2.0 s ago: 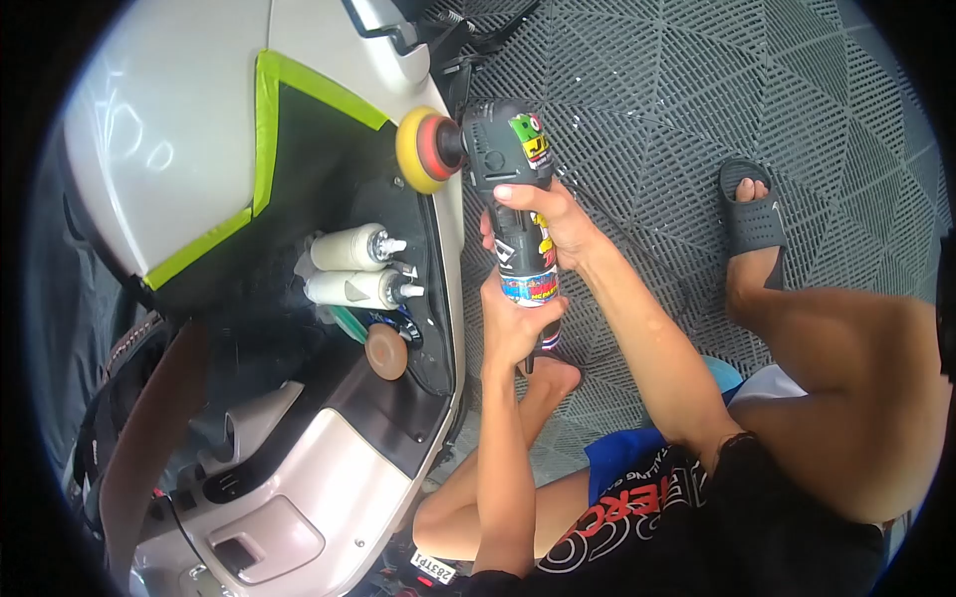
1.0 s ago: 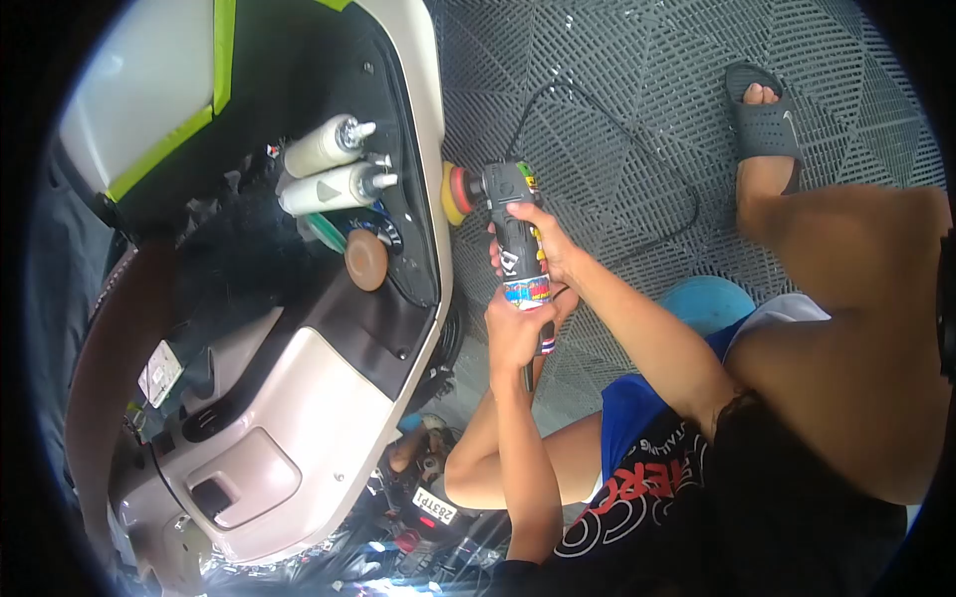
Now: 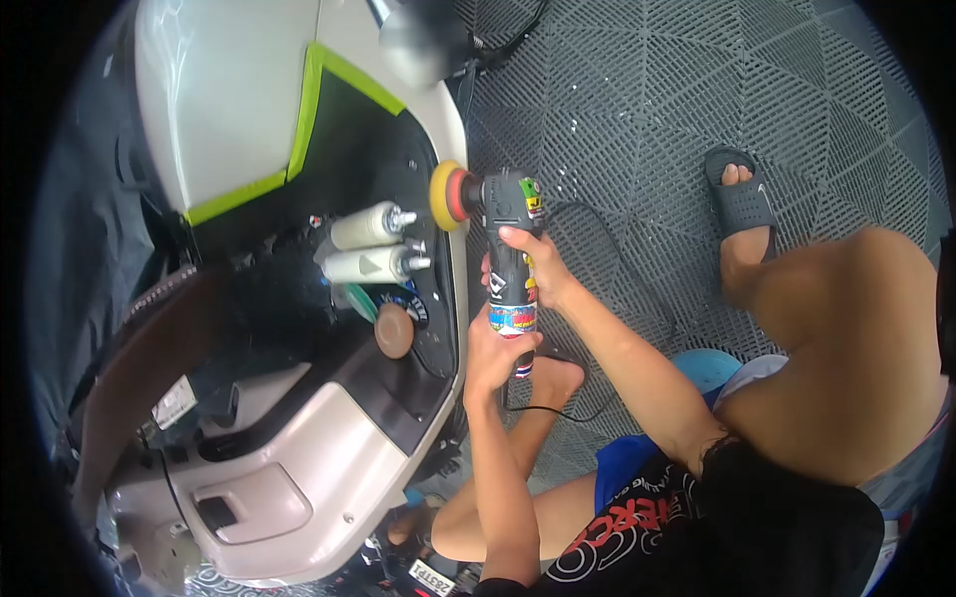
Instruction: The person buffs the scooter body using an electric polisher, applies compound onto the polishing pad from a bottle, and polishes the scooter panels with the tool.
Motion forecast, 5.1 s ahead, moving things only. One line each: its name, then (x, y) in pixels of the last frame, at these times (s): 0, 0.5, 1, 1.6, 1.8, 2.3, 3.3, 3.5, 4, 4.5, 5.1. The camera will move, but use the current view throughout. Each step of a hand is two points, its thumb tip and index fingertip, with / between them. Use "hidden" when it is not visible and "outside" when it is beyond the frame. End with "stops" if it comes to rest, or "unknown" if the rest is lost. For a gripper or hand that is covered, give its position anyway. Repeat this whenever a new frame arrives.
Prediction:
electric polisher with yellow foam pad: (508, 246) (489, 149) (509, 115) (449, 104) (429, 41) (430, 45) (499, 142) (497, 123) (500, 133) (510, 163) (511, 214)
left hand: (537, 336)/(522, 312) (533, 257)/(513, 225) (558, 213)/(534, 192) (525, 220)/(497, 197) (510, 160)/(479, 141) (511, 168)/(483, 145) (542, 246)/(521, 226) (541, 227)/(518, 211) (553, 239)/(532, 216) (557, 255)/(535, 238) (551, 302)/(530, 285)
right hand: (504, 229)/(489, 239) (474, 147)/(472, 145) (499, 95)/(484, 110) (429, 92)/(429, 87) (401, 15)/(402, 29) (395, 26)/(396, 40) (486, 129)/(478, 138) (489, 92)/(473, 114) (484, 125)/(478, 127) (497, 145)/(487, 157) (503, 192)/(488, 203)

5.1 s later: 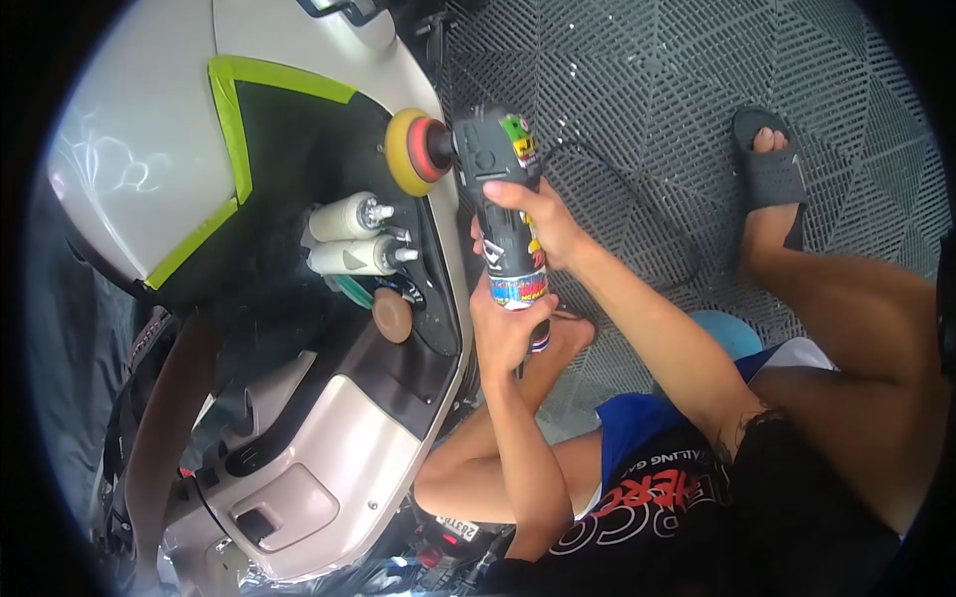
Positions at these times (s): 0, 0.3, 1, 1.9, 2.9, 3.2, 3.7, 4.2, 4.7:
electric polisher with yellow foam pad: (502, 201) (523, 267) (523, 338) (527, 322) (522, 350) (452, 416) (427, 355) (413, 390) (452, 376)
white squeeze bottle of polishing compound: (356, 257) (356, 257) (356, 257) (356, 257) (356, 257) (356, 257) (337, 262) (300, 281) (276, 300)
left hand: (553, 298)/(530, 275) (565, 347)/(545, 326) (551, 404)/(539, 395) (560, 376)/(541, 373) (575, 396)/(536, 355) (503, 449)/(464, 405) (462, 376)/(436, 355) (452, 405)/(418, 385) (474, 381)/(446, 376)
right hand: (489, 185)/(474, 191) (515, 252)/(502, 254) (523, 309)/(501, 337) (525, 283)/(508, 322) (525, 378)/(490, 346) (494, 461)/(449, 383) (357, 279)/(323, 264) (306, 305)/(284, 283) (225, 557)/(181, 509)

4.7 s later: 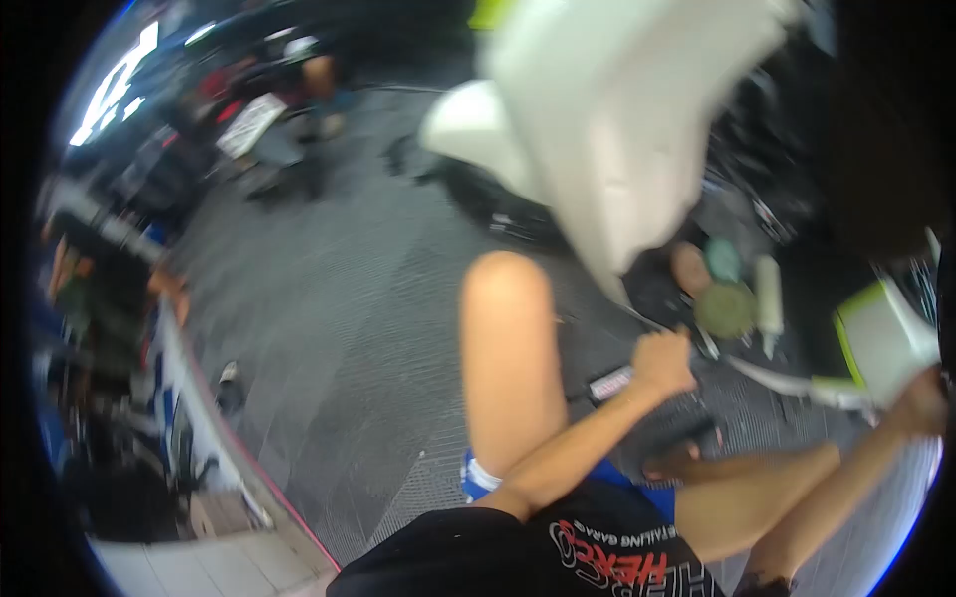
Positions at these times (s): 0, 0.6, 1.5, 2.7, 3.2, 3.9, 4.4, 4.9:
electric polisher with yellow foam pad: (684, 355) (691, 328) (681, 357) (685, 358) (680, 361) (681, 370) stops
white squeeze bottle of polishing compound: (803, 284) (839, 314) (820, 312) (815, 303) (829, 337) (808, 334) (829, 345) (810, 330)
right hand: (916, 304)/(920, 245) (854, 286)/(842, 254) (818, 295)/(824, 280) (808, 284)/(822, 270) (789, 324)/(835, 299) (809, 317)/(828, 296) (833, 324)/(846, 312) (814, 307)/(828, 299)

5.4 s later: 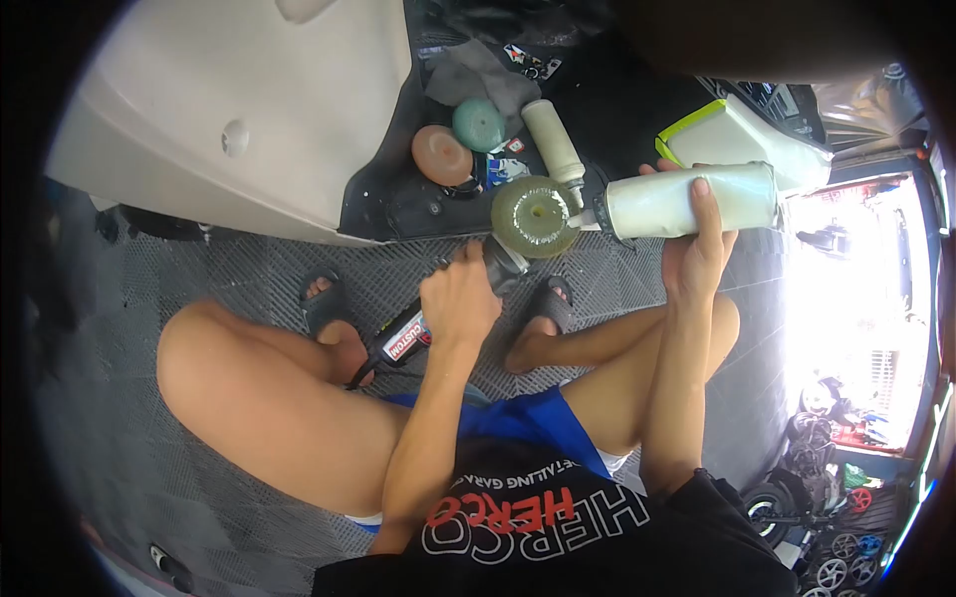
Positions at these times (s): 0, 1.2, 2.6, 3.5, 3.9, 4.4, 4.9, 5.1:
electric polisher with yellow foam pad: (475, 279) (484, 152) (484, 96) (474, 123) (456, 173) (455, 156) (451, 141) (453, 188)
white squeeze bottle of polishing compound: (684, 203) (519, 94) stops
left hand: (487, 290)/(471, 253) (504, 180)/(490, 164) (540, 144)/(513, 115) (525, 173)/(496, 144) (520, 230)/(487, 191) (530, 222)/(494, 173) (522, 219)/(485, 156) (507, 254)/(477, 198)
right hand: (701, 180)/(693, 160) (472, 277)/(469, 223) (495, 224)/(485, 172) (475, 251)/(471, 202) (462, 305)/(460, 239) (465, 307)/(463, 219) (454, 288)/(461, 195) (437, 327)/(442, 258)

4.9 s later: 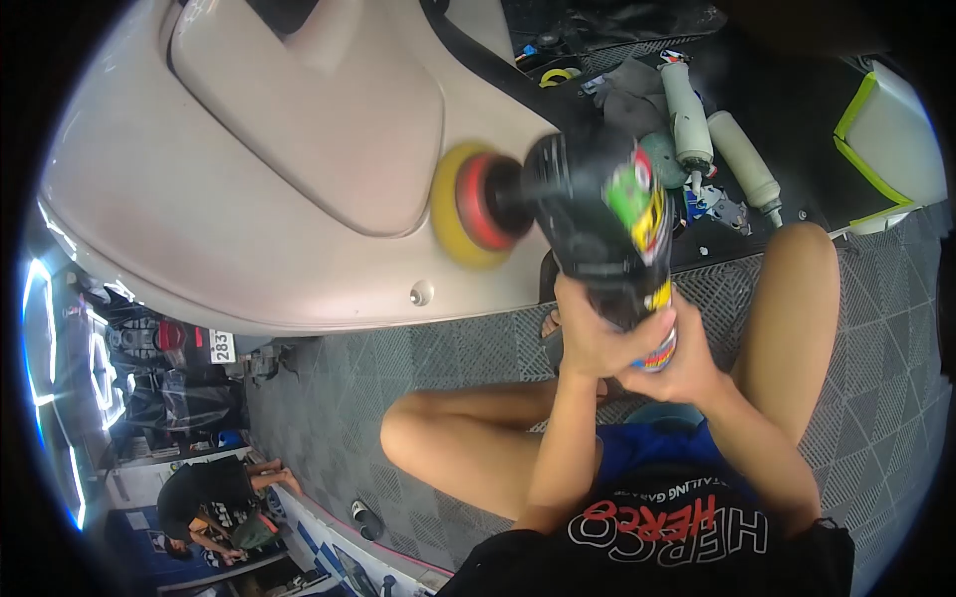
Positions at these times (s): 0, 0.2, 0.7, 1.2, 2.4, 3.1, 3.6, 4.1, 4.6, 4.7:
electric polisher with yellow foam pad: (600, 236) (624, 265) (597, 302) (615, 299) (423, 180) (584, 167) (576, 306) (562, 328) (596, 321) (561, 341)
left hand: (666, 314)/(633, 247) (667, 336)/(645, 276) (627, 362)/(595, 300) (643, 365)/(602, 282) outside/(336, 461) (556, 587)/(426, 403) (618, 395)/(554, 325) (645, 375)/(570, 333) (655, 354)/(626, 326) (641, 379)/(607, 330)
right hand: (616, 369)/(628, 277) (614, 390)/(629, 323) (594, 375)/(625, 328) (614, 362)/(645, 310) (552, 433)/(570, 338) (614, 388)/(599, 343) (630, 416)/(607, 331) (618, 430)/(608, 359) (630, 426)/(623, 375) (616, 421)/(615, 346)

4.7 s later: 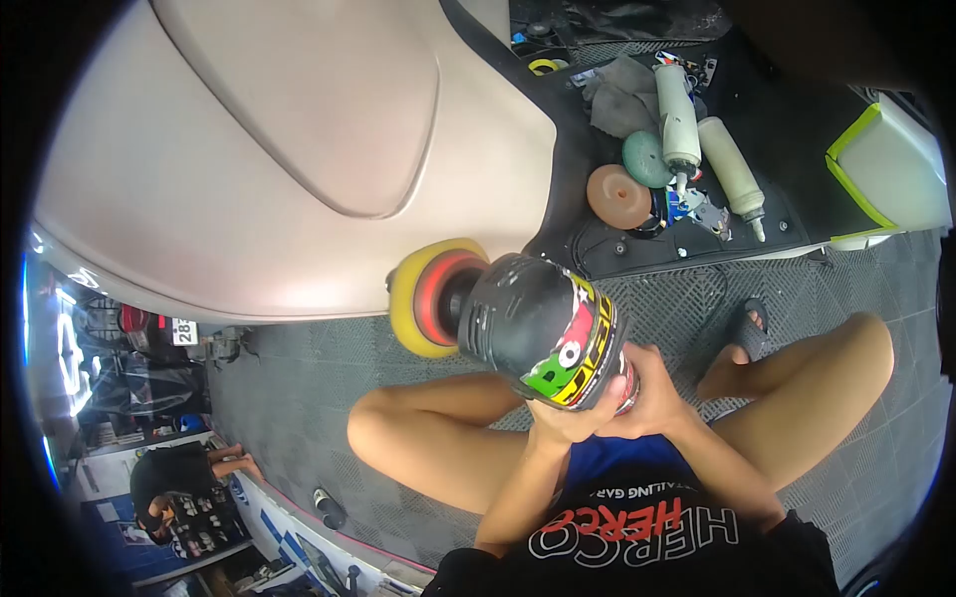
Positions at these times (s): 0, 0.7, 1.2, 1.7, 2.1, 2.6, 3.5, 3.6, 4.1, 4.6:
electric polisher with yellow foam pad: (538, 336) (565, 233) (547, 271) (653, 191) (612, 209) (636, 232) (715, 246) (719, 254) (726, 255) (760, 252)
left hand: (620, 379)/(587, 327) (649, 334)/(595, 236) (605, 364)/(560, 256) (678, 436)/(524, 149) (640, 277)/(574, 195) (665, 310)/(606, 210) (559, 524)/(553, 521) (559, 543)/(556, 537) outside (580, 533)/(559, 516)
right hand: (591, 420)/(593, 343) (549, 407)/(556, 328) (523, 395)/(531, 332) (551, 362)/(547, 291) (597, 340)/(571, 274) (609, 373)/(589, 289) (636, 384)/(633, 284) (641, 388)/(634, 289) (647, 394)/(642, 294) (671, 384)/(669, 283)

